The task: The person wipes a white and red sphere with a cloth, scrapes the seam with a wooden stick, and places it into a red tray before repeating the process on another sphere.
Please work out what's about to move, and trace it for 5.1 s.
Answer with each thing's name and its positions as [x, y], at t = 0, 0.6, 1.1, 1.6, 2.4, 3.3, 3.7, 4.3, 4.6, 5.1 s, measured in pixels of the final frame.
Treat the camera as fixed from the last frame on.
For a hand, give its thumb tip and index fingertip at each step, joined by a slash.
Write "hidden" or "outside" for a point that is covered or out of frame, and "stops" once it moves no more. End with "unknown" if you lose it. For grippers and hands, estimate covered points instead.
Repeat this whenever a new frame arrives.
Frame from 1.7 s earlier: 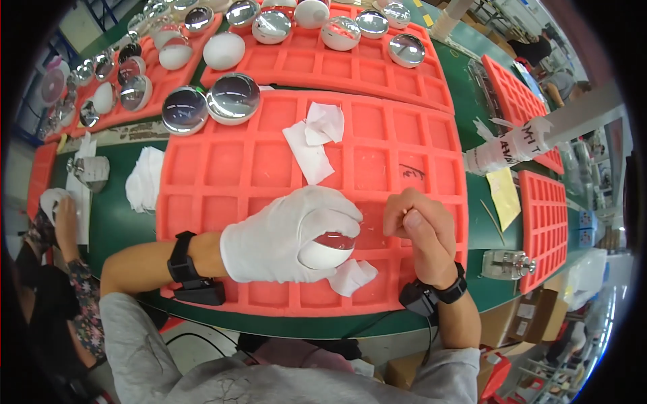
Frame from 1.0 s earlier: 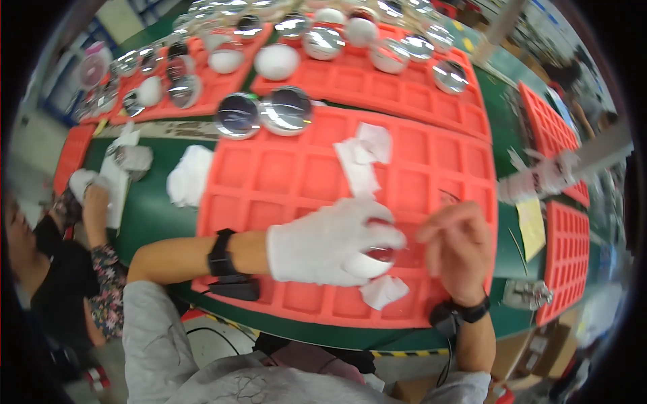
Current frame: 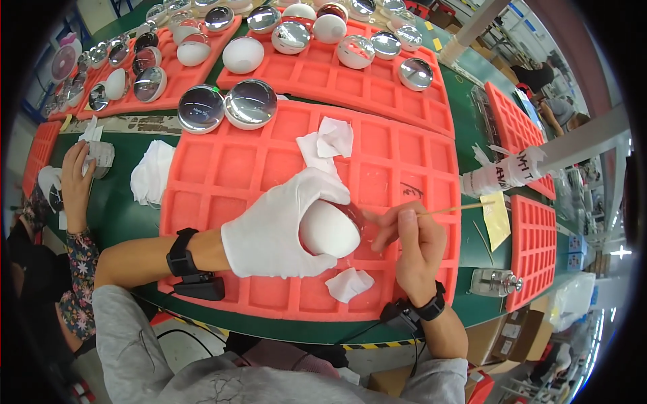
white and clear reddish sphere: [332, 228] [333, 245] [332, 249] [329, 253] [331, 251] [338, 250] [338, 249] [334, 253] [332, 253] [329, 254]
thin wooden stick: [433, 212] [417, 216] [409, 210] [397, 204] [399, 193] [385, 170] [383, 171] [393, 188] [385, 190] [384, 199]
left hand: [329, 268]/[344, 201] [327, 278]/[353, 214] [348, 273]/[350, 226] [345, 256]/[337, 233] [337, 254]/[327, 236] [330, 253]/[330, 229] [333, 251]/[330, 228] [324, 263]/[337, 226] [330, 269]/[341, 226] [335, 258]/[333, 231]
right hand: [409, 208]/[384, 222] [396, 215]/[373, 235] [367, 223]/[356, 239] [353, 222]/[347, 241] [358, 212]/[349, 235] [358, 187]/[348, 217] [349, 198]/[344, 221] [347, 213]/[344, 228] [344, 222]/[341, 234] [341, 226]/[340, 236]

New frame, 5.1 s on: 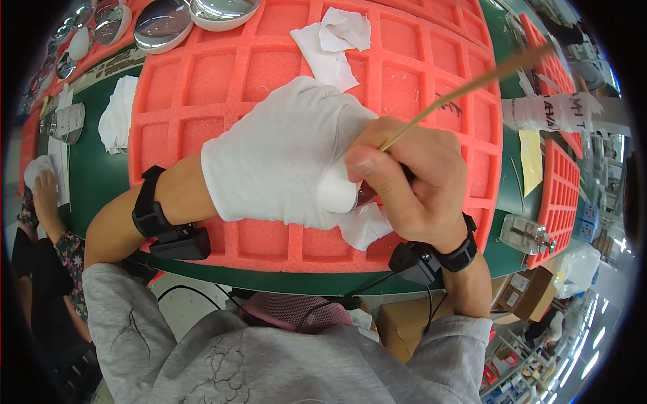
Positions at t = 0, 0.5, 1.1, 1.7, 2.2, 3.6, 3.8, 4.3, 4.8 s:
white and clear reddish sphere: [344, 187] [343, 187] [348, 182] [348, 181] [350, 182] [344, 185] [351, 178] stops
thin wooden stick: [430, 110] [425, 124] [445, 87] [443, 95] [449, 98] [417, 97] [440, 87] [432, 72] [421, 73]
left hand: [351, 191]/[350, 154] [350, 181]/[342, 158] [351, 186]/[346, 153] [352, 182]/[346, 155] [349, 194]/[347, 155] [352, 175]/[340, 146] [353, 185]/[342, 145] [342, 198]/[359, 132] [339, 194]/[354, 140]
right hand: [364, 147]/[361, 162] [365, 154]/[360, 172] [376, 128]/[365, 155] [370, 137]/[364, 158] [372, 139]/[368, 164] [369, 134]/[361, 159] [373, 128]/[362, 153] [380, 99]/[363, 134] [378, 101]/[361, 135]

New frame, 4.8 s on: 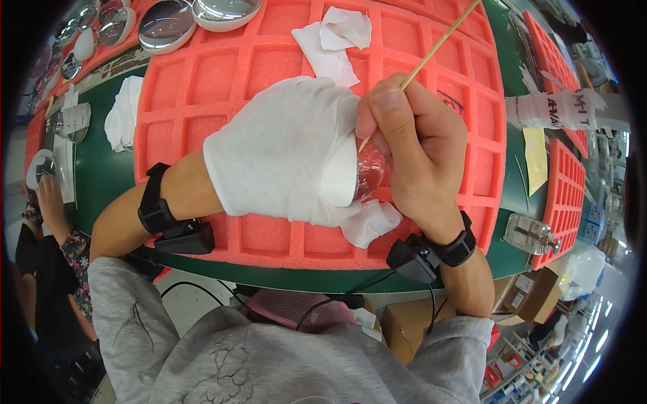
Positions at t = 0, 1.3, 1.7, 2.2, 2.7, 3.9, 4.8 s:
thin wooden stick: [419, 68] [406, 71] [414, 78] [432, 71] [418, 76] [414, 79] [434, 74]
left hand: [340, 191]/[355, 136] [357, 194]/[338, 142] [355, 195]/[342, 143] [342, 189]/[354, 134] [338, 187]/[355, 133] [349, 190]/[338, 141] [351, 187]/[340, 139]
right hand: [375, 96]/[360, 131] [366, 101]/[355, 132] [366, 116]/[356, 142] [386, 92]/[364, 122] [375, 99]/[362, 137] [374, 108]/[362, 145] [377, 105]/[362, 141]

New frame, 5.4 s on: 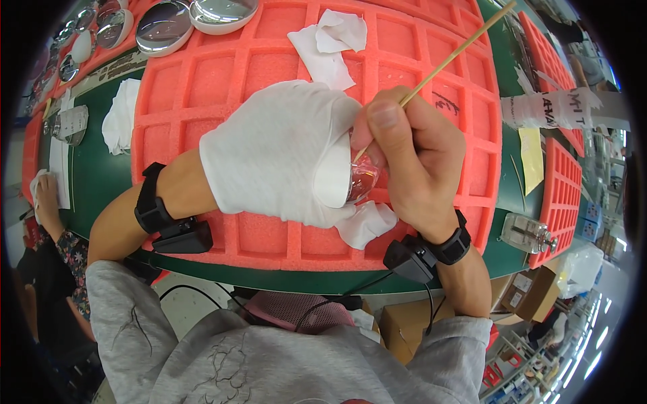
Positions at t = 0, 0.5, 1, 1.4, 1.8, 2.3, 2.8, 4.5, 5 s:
white and clear reddish sphere: [346, 175] [345, 176] [345, 175] [347, 175] [346, 177] [345, 182] [349, 175] [347, 161] [355, 143]
thin wooden stick: [428, 79] [430, 85] [428, 82] [433, 83] [429, 87] [425, 93] [430, 80] [470, 90] [459, 79]
left hand: [345, 192]/[340, 140] [346, 191]/[336, 142] [347, 195]/[338, 144] [345, 195]/[339, 142] [343, 196]/[343, 143] [344, 192]/[337, 152] [347, 191]/[338, 144] [350, 210]/[382, 150] [358, 190]/[395, 127]
right hand: [379, 109]/[361, 143] [378, 107]/[360, 136] [381, 107]/[360, 138] [381, 109]/[362, 142] [379, 110]/[362, 145] [375, 118]/[358, 153] [381, 108]/[363, 145] [459, 81]/[427, 77] [455, 77]/[440, 83]

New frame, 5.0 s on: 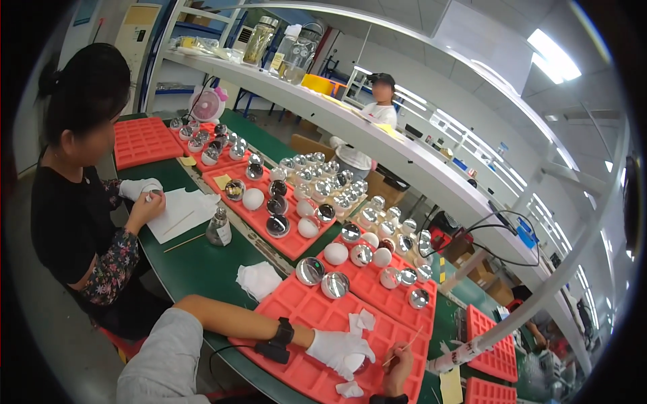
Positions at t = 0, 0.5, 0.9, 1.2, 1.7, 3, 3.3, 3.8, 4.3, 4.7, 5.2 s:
white and clear reddish sphere: [354, 361] [354, 366] [351, 361] [354, 366] [355, 367] [345, 366] stops
thin wooden stick: [404, 346] [396, 346] [401, 349] [403, 344] [405, 350] [346, 399] [345, 402] [349, 398] [354, 394] stops
left hand: [348, 378]/[372, 359] [347, 378]/[365, 365] [348, 374]/[364, 365] [347, 378]/[367, 366] [353, 378]/[363, 367] [336, 377]/[362, 357] [333, 381]/[360, 358] [329, 380]/[361, 358] [335, 377]/[363, 359] stops
right hand: [403, 346]/[396, 348] [388, 346]/[383, 342] [396, 346]/[398, 338] [397, 346]/[394, 342] [404, 348]/[393, 349] [349, 384]/[338, 389] [348, 384]/[339, 387] [350, 375]/[339, 384] [355, 372]/[341, 383] [350, 376]/[336, 387] [353, 373]/[337, 386]

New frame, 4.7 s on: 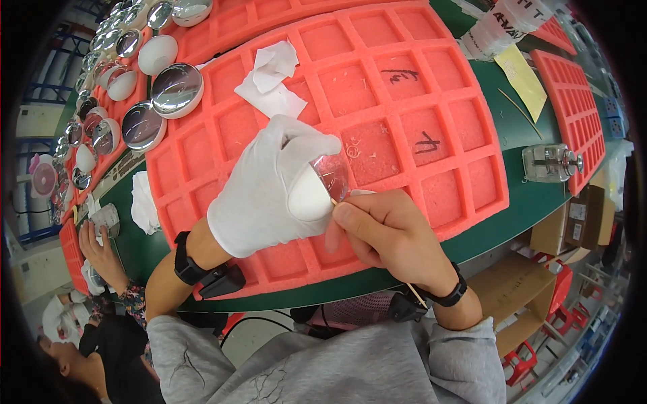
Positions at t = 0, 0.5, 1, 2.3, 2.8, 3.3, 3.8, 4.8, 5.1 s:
right hand: [339, 207]/[334, 245] [339, 192]/[336, 241] [338, 203]/[336, 248] [339, 199]/[342, 246] [343, 195]/[346, 246] [339, 191]/[340, 243] [346, 200]/[345, 249] [342, 193]/[356, 251] [346, 193]/[362, 249]

